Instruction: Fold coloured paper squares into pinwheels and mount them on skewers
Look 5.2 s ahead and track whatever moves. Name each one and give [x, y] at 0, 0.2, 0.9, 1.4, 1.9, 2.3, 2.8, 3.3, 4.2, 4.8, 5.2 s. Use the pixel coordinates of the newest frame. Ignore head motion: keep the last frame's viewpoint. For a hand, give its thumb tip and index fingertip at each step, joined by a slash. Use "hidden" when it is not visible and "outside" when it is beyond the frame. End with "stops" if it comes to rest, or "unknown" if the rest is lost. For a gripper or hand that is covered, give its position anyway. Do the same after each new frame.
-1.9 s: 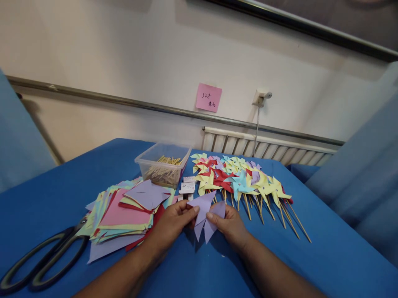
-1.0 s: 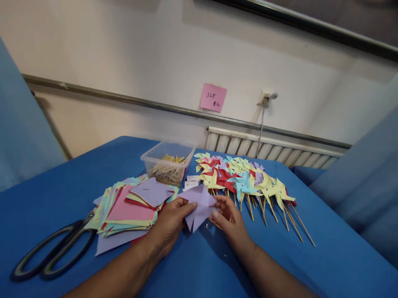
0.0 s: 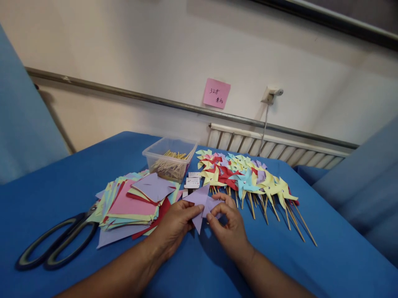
purple paper pinwheel: [201, 205] [201, 206] [199, 201] [200, 205] [202, 206] [202, 207] [208, 219] [209, 229] [211, 214] [206, 208] [206, 218]
left hand: [206, 206]/[202, 208] [207, 207]/[202, 209] [203, 201]/[199, 206] [206, 205]/[200, 207] [208, 208]/[202, 209] [208, 207]/[201, 208] [211, 219]/[205, 212] [208, 229]/[207, 217] [209, 211]/[205, 215] [205, 205]/[207, 204] [211, 212]/[209, 219]
right hand: [211, 216]/[212, 220] [211, 216]/[212, 221] [209, 213]/[210, 215] [211, 213]/[211, 217] [212, 212]/[212, 218] [211, 212]/[212, 218] [211, 215]/[210, 208] [206, 224]/[208, 226] [214, 208]/[214, 214] [209, 213]/[217, 197] [213, 209]/[213, 210]

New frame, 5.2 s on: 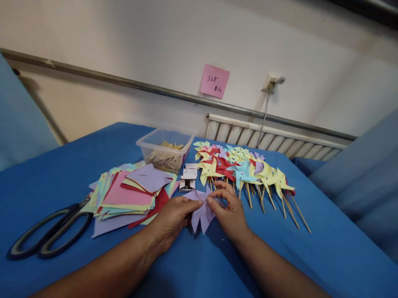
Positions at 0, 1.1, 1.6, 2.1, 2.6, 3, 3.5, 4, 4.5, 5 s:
purple paper pinwheel: [201, 208] [203, 212] [203, 210] [202, 210] [203, 212] [203, 214] [203, 214] [200, 198] [203, 199] [205, 198]
left hand: [207, 202]/[205, 209] [208, 203]/[205, 214] [207, 204]/[205, 212] [209, 203]/[208, 207] [207, 204]/[204, 212] [209, 205]/[206, 214] [209, 205]/[207, 213] [201, 192]/[204, 195] [204, 195]/[205, 193] [206, 196]/[209, 193]
right hand: [209, 199]/[209, 200] [210, 196]/[212, 205] [211, 195]/[211, 201] [209, 198]/[210, 203] [206, 201]/[209, 205] [208, 202]/[210, 207] [207, 202]/[211, 207] [204, 205]/[202, 194] [208, 200]/[206, 191] [209, 197]/[207, 190]

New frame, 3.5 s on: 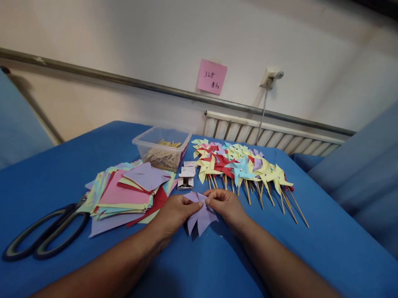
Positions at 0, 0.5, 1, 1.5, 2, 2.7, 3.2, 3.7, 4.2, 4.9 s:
purple paper pinwheel: [201, 212] [197, 196] [201, 197] [202, 195] [203, 195] [203, 197] [206, 193] [205, 195] [203, 198] [190, 192]
left hand: [207, 203]/[204, 211] [198, 190]/[202, 192] [201, 193]/[203, 191] [203, 194]/[206, 191] [204, 194]/[204, 192] [202, 192]/[206, 191] [204, 195]/[208, 200] [204, 197]/[203, 202] [206, 199]/[204, 195] [194, 189]/[196, 186]
right hand: [204, 199]/[208, 205] [201, 202]/[199, 192] [205, 198]/[203, 188] [206, 195]/[204, 188] [208, 193]/[205, 187] [207, 194]/[204, 191] [210, 190]/[206, 187] [209, 193]/[205, 190] [205, 195]/[205, 191] [200, 212]/[201, 191]

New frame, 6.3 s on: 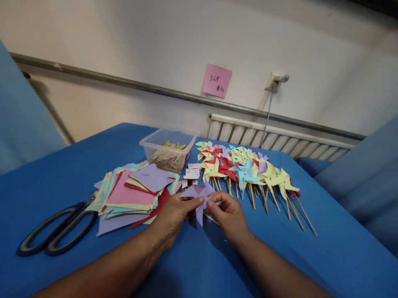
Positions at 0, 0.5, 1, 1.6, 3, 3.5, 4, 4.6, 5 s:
purple paper pinwheel: [200, 199] [199, 200] [205, 213] [210, 202] [202, 198] [203, 199] [206, 206] [210, 205] [209, 203]
left hand: [206, 198]/[206, 195] [206, 198]/[207, 195] [208, 215]/[208, 217] [209, 202]/[211, 200] [205, 198]/[204, 195] [206, 198]/[206, 196] [207, 205]/[209, 202] [208, 203]/[208, 205] [209, 202]/[212, 198]
right hand: [207, 201]/[209, 206] [207, 201]/[209, 207] [205, 211]/[206, 198] [213, 196]/[218, 191] [208, 201]/[211, 206] [207, 202]/[211, 207] [226, 188]/[220, 186] [210, 199]/[215, 192] [212, 199]/[218, 192]

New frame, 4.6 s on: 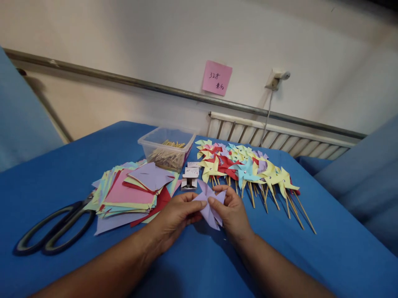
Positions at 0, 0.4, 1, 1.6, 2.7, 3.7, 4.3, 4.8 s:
purple paper pinwheel: [210, 204] [208, 202] [196, 191] [200, 198] [203, 201] [203, 200] [202, 197] [206, 201]
left hand: [208, 202]/[207, 204] [209, 201]/[211, 197] [195, 189]/[197, 186] [205, 198]/[205, 194] [206, 201]/[206, 198] [207, 200]/[207, 198] [203, 197]/[206, 193] [209, 202]/[209, 198]
right hand: [209, 198]/[215, 190] [211, 198]/[218, 190] [207, 206]/[210, 193] [206, 204]/[209, 210] [206, 206]/[213, 211] [206, 202]/[213, 210] [213, 197]/[214, 187] [208, 199]/[213, 189]

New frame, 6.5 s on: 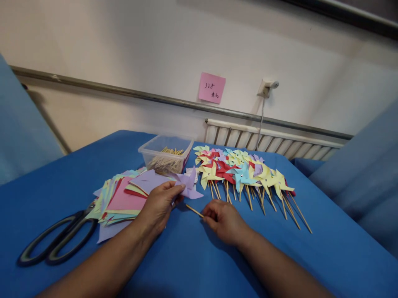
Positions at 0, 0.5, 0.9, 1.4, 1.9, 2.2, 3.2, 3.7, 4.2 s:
purple paper pinwheel: [188, 185] [192, 190] [192, 191] [192, 191] stops
wooden skewer: [200, 214] [199, 211] [199, 211] [203, 211] [204, 212] [207, 213] stops
left hand: [187, 185]/[183, 188] [192, 191]/[189, 193] [192, 191]/[188, 194] [192, 191]/[189, 194] [194, 192]/[190, 196] stops
right hand: [205, 218]/[203, 218] [206, 219]/[204, 221] [210, 218]/[207, 220] [210, 211]/[208, 215] [212, 213]/[210, 214] [213, 211]/[211, 213] [220, 213]/[217, 214] [219, 213]/[216, 216] [219, 212]/[215, 213]

